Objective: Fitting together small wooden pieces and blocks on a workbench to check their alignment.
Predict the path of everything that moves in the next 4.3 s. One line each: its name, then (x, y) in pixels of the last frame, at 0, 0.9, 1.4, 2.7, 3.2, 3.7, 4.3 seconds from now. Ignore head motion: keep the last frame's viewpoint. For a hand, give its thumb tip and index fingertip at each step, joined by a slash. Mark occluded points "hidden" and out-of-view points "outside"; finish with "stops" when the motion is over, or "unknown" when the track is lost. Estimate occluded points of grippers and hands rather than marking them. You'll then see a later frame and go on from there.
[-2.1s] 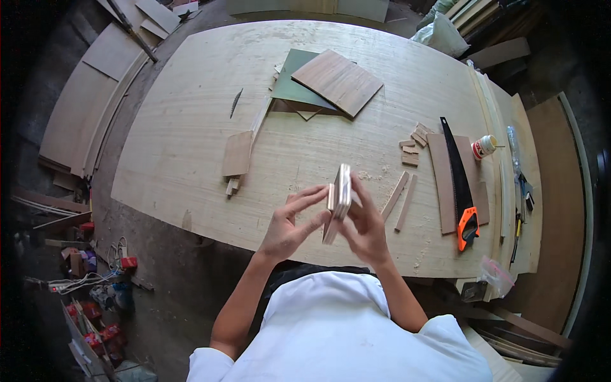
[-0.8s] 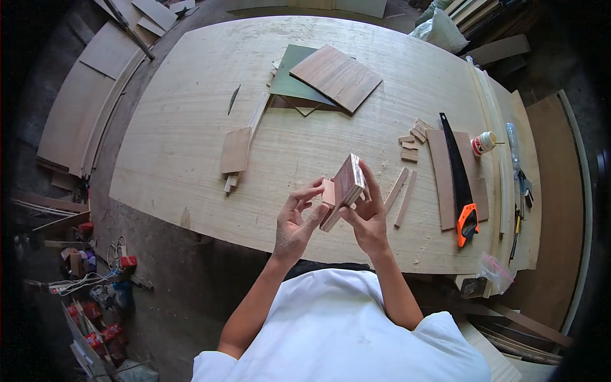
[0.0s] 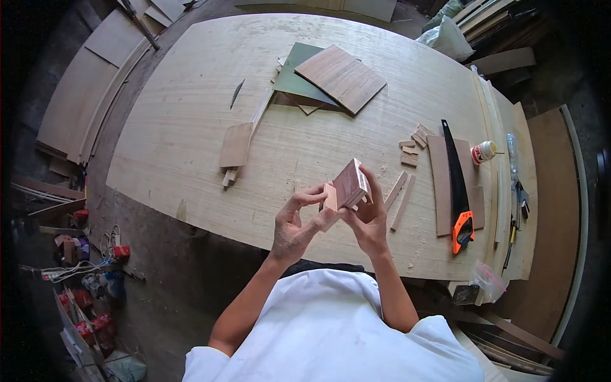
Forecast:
small light wooden piece: (330, 197) (317, 193) (318, 191) (329, 187) (330, 196) (333, 199) (343, 194)
plywood block with reddish-brown face: (348, 191) (335, 200) (337, 201) (354, 182) (354, 191) stops
left hand: (327, 213)/(322, 196) (322, 216)/(314, 199) (324, 214)/(315, 198) (328, 206)/(321, 189) (326, 213)/(324, 190) (329, 218)/(330, 195) (337, 213)/(338, 192)
right hand: (336, 217)/(364, 168) (326, 227)/(359, 170) (326, 232)/(361, 174) (345, 204)/(377, 159) (342, 214)/(379, 166) (344, 216)/(376, 168) (340, 220)/(375, 173)

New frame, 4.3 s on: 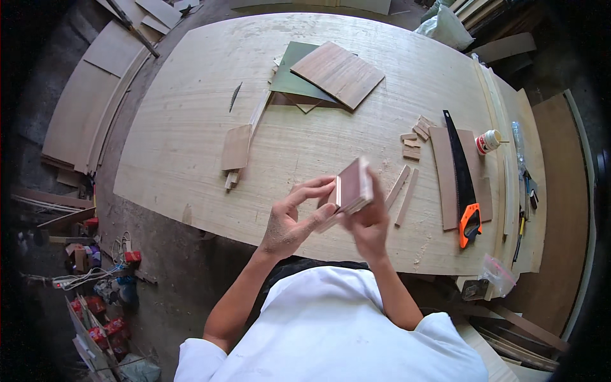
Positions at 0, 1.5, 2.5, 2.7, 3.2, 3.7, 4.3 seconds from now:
small light wooden piece: (337, 191) (349, 193) (319, 179) (315, 177) (335, 198) (340, 201) (331, 197)
plywood block with reddish-brown face: (351, 190) (370, 186) (362, 199) (361, 197) (361, 187) (364, 193) (346, 202)
left hand: (331, 211)/(332, 189) (343, 213)/(345, 192) (295, 175)/(323, 165) (288, 174)/(318, 167) (331, 214)/(327, 192) (336, 219)/(330, 196) (330, 222)/(326, 195)
right hand: (335, 218)/(370, 168) (348, 214)/(388, 169) (363, 211)/(392, 174) (362, 207)/(388, 173) (343, 216)/(383, 167) (339, 231)/(385, 175) (332, 241)/(369, 179)

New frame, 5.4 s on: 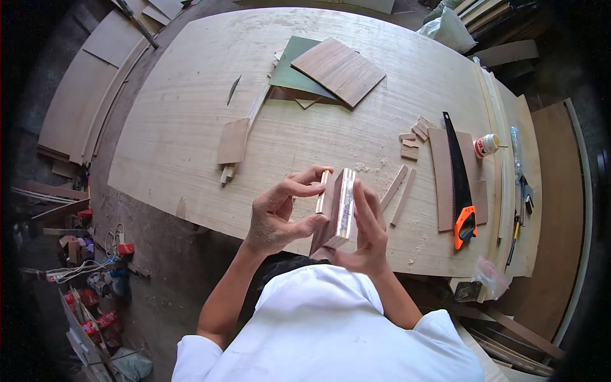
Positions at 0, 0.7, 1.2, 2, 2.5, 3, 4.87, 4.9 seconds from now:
small light wooden piece: (324, 192) (329, 187) (329, 183) (324, 172) (317, 173) (315, 171) stops
plywood block with reddish-brown face: (338, 210) (343, 206) (343, 200) (339, 198) (333, 190) (327, 195) stops
left hand: (325, 228)/(322, 191) (330, 220)/(328, 184) (326, 207)/(324, 177) (322, 181)/(320, 164) (314, 179)/(315, 167) (310, 178)/(311, 167) (305, 185)/(307, 169) (305, 183)/(307, 168)
right hand: (319, 245)/(353, 178) (328, 231)/(360, 169) (327, 233)/(353, 169) (335, 202)/(347, 162) (327, 195)/(340, 159) (323, 203)/(337, 162) (317, 210)/(333, 162) (318, 210)/(334, 162)

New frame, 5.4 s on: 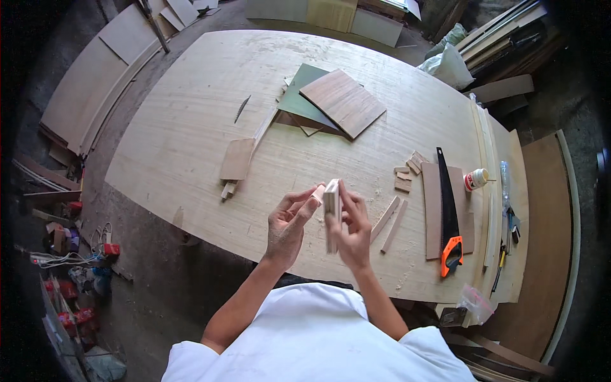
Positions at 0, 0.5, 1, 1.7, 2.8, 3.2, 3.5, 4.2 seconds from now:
small light wooden piece: (318, 194) (320, 193) (316, 192) (309, 191) (305, 197) (308, 201) stops
plywood block with reddish-brown face: (332, 211) (335, 205) (330, 211) (320, 218) (320, 220) (329, 216) (325, 224) (334, 212)
left hand: (311, 201)/(314, 187) (312, 200)/(315, 188) (311, 200)/(312, 188) (304, 198)/(306, 186) (297, 205)/(302, 189) (303, 213)/(306, 193) (304, 217)/(307, 196) (305, 221)/(309, 196)
right hand: (323, 223)/(340, 182) (324, 218)/(341, 180) (322, 222)/(336, 184) (317, 225)/(330, 187) (317, 233)/(327, 192) (324, 235)/(334, 190) (327, 240)/(336, 193) (328, 239)/(337, 191)

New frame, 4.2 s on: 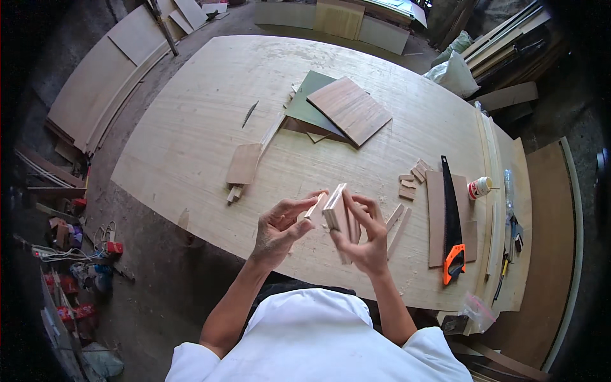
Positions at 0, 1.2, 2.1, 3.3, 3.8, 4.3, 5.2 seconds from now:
small light wooden piece: (316, 208) (334, 212) (334, 207) (333, 202) stops
plywood block with reddish-brown face: (339, 220) (351, 205) (345, 208) (345, 202) stops
left hand: (310, 227)/(315, 203) (330, 229)/(329, 204) (333, 219)/(329, 202) (331, 211)/(328, 197) stops
right hand: (332, 245)/(342, 199) (339, 223)/(372, 180) (343, 217)/(357, 185) (343, 209)/(356, 181) (339, 212)/(358, 180) (343, 216)/(361, 182) (343, 211)/(357, 183)

